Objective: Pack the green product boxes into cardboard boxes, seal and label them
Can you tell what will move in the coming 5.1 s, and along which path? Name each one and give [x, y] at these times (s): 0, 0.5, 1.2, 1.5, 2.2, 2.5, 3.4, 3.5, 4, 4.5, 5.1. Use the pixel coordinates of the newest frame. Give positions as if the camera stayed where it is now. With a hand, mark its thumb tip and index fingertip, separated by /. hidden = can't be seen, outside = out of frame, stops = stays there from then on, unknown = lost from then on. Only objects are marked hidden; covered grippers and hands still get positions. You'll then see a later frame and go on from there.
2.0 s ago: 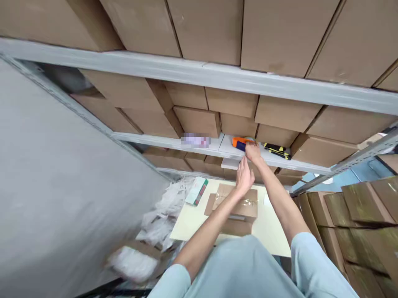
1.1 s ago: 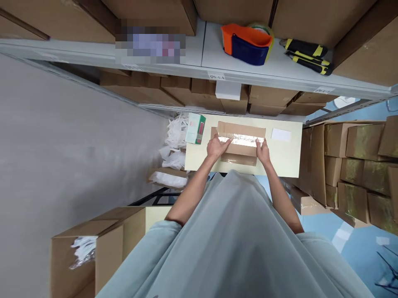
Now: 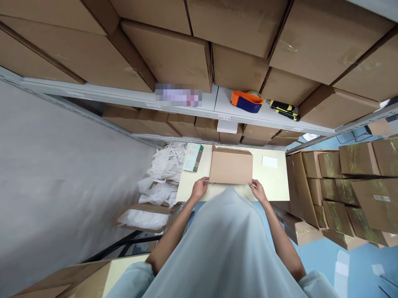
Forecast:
small cardboard box: [231, 167] [233, 162] [233, 162] [231, 162] [235, 166] [235, 167] outside outside outside outside outside
left hand: [208, 181]/[211, 176] [210, 159]/[211, 156] [222, 170]/[220, 161] [225, 169]/[224, 175] [219, 180]/[217, 179] [221, 181]/[219, 179] outside outside outside outside outside
right hand: [249, 179]/[250, 179] [255, 163]/[253, 163] [252, 166]/[248, 165] [239, 159]/[238, 152] [258, 174]/[258, 167] [254, 175]/[258, 168] outside/[127, 276] outside/[110, 291] outside outside outside

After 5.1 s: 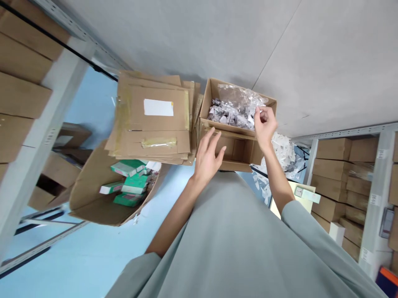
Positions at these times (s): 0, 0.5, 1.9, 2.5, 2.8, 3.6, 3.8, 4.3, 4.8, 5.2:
clear plastic wrap: [246, 101] [235, 144] [222, 145] [227, 147] stops
clear plastic wrap: hidden hidden hidden [240, 116] [239, 114] [229, 101] [226, 99] [215, 98] [209, 113] [200, 130]
left hand: [225, 148]/[222, 132] [232, 143]/[234, 139] [216, 153]/[219, 143] [216, 145]/[216, 136] [216, 145]/[216, 136] [237, 100]/[233, 100] [231, 98]/[230, 100] [218, 99]/[215, 101] [212, 117]/[214, 116] [202, 134]/[206, 131]
right hand: [257, 108]/[253, 108] [231, 157]/[231, 157] [226, 151]/[221, 150] [242, 110]/[242, 106] [241, 106]/[240, 107] [243, 124]/[238, 119] [239, 121]/[244, 107] [244, 118]/[252, 110] [244, 110]/[241, 111] [247, 115]/[248, 109]

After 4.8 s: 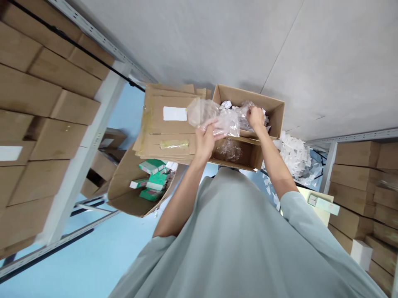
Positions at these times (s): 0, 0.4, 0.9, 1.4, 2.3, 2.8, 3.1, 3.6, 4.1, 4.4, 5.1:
small cardboard box: [236, 151] [236, 151] [236, 151] [236, 151] [236, 151] [236, 151] [236, 151] [239, 159] [256, 197] [306, 258] outside
clear plastic wrap: [229, 150] [229, 150] [229, 150] [229, 150] [229, 150] [229, 150] [229, 150] [229, 150] [243, 182] [275, 213] [317, 253]
clear plastic wrap: [214, 117] [204, 133] [217, 131] [199, 147] [230, 148] [241, 158] [243, 156] [247, 156] [254, 190] [275, 224] [312, 269]
left hand: [217, 120]/[219, 119] [206, 137]/[210, 133] [215, 137]/[220, 134] [199, 153]/[201, 150] [230, 153]/[235, 148] [242, 158]/[244, 155] [239, 157]/[244, 155] [209, 152]/[208, 149] [218, 171]/[226, 167] [256, 199]/[267, 196] [317, 246]/[325, 246]
right hand: [250, 113]/[248, 113] [255, 118]/[256, 111] [245, 117]/[242, 121] [262, 122]/[270, 108] [231, 162]/[234, 147] [243, 158]/[240, 157] [246, 159]/[242, 156] [261, 164]/[264, 161] [266, 209]/[266, 209] [283, 251]/[278, 249] outside/[310, 293]

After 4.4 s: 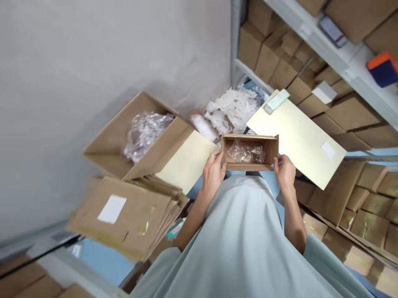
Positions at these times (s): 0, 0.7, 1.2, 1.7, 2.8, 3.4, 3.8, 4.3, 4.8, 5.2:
small cardboard box: [250, 152] [339, 121] [328, 118] [335, 112] [327, 124] [331, 122] [314, 124] [192, 149] [137, 179] [106, 191]
green product box: [276, 101] [276, 101] [278, 98] [283, 97] [311, 129] [313, 128] [300, 131] [202, 144] [164, 165] [165, 162]
clear plastic wrap: [238, 151] [299, 128] [293, 131] [293, 131] [293, 131] [293, 132] [279, 135] [198, 160] hidden hidden
clear plastic wrap: [256, 154] [311, 138] [311, 138] [311, 138] [311, 138] [313, 138] [301, 141] [211, 155] hidden hidden
left hand: [222, 163]/[225, 151] [294, 125]/[298, 118] [278, 109]/[270, 96] [279, 106]/[275, 98] [297, 126]/[305, 120] [291, 118]/[289, 118] [278, 121]/[277, 122] [174, 168]/[173, 169] [146, 199]/[144, 200] [113, 189]/[96, 187]
right hand: [276, 158]/[275, 161] [329, 144]/[324, 148] [342, 137]/[334, 143] [347, 136]/[337, 143] [325, 143]/[323, 135] [329, 144]/[328, 148] [322, 143]/[319, 146] [230, 137]/[234, 141] [172, 147]/[180, 142] [120, 141]/[119, 139]

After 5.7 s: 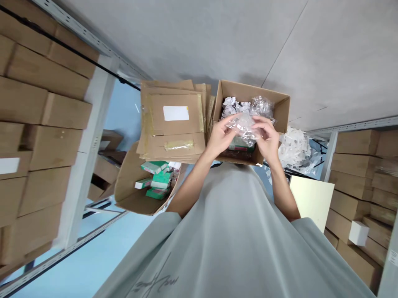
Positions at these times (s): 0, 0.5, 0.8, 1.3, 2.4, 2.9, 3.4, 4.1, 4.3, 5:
clear plastic wrap: [244, 127] [241, 135] [229, 136] [237, 145] [239, 152] [239, 152] [239, 152] hidden hidden hidden
clear plastic wrap: [262, 108] [262, 108] [262, 108] [262, 108] [261, 109] [259, 109] [259, 116] [266, 139] [252, 142] [241, 147]
left hand: [245, 127]/[243, 116] [239, 133]/[240, 127] [232, 136]/[229, 127] [237, 150]/[239, 141] [230, 143]/[232, 135] [253, 142]/[242, 110] [249, 124]/[241, 98] [258, 145]/[264, 122] [255, 151]/[258, 129] [233, 152]/[239, 145]
right hand: [252, 129]/[247, 128] [250, 137]/[241, 136] [237, 148]/[229, 139] [231, 148]/[237, 140] [266, 108]/[270, 101] [277, 118]/[272, 113] [270, 131]/[267, 131] [274, 139]/[269, 136] [250, 149]/[249, 136] [248, 151]/[244, 150]

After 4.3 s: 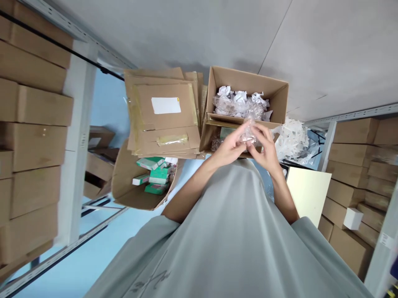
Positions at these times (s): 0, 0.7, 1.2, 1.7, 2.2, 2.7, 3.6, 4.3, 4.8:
small cardboard box: [234, 142] [234, 142] [233, 141] [256, 163] [311, 217] [329, 238] [325, 233] [329, 237] [328, 237]
clear plastic wrap: [249, 134] [237, 140] [233, 141] [251, 163] [298, 207] [314, 225] hidden hidden hidden
left hand: [252, 143]/[255, 120] [229, 145]/[235, 138] [204, 143]/[199, 136] [226, 152]/[226, 152] [292, 187]/[292, 186] [318, 205]/[317, 204] [312, 212]/[322, 207] [319, 217]/[319, 213] [318, 215]/[317, 212]
right hand: [246, 141]/[245, 127] [244, 144]/[241, 143] [260, 148]/[263, 149] [274, 182]/[272, 184] [303, 229]/[298, 230] [314, 247]/[308, 244] [313, 237]/[310, 233] [315, 238]/[313, 235] [317, 241]/[313, 235]

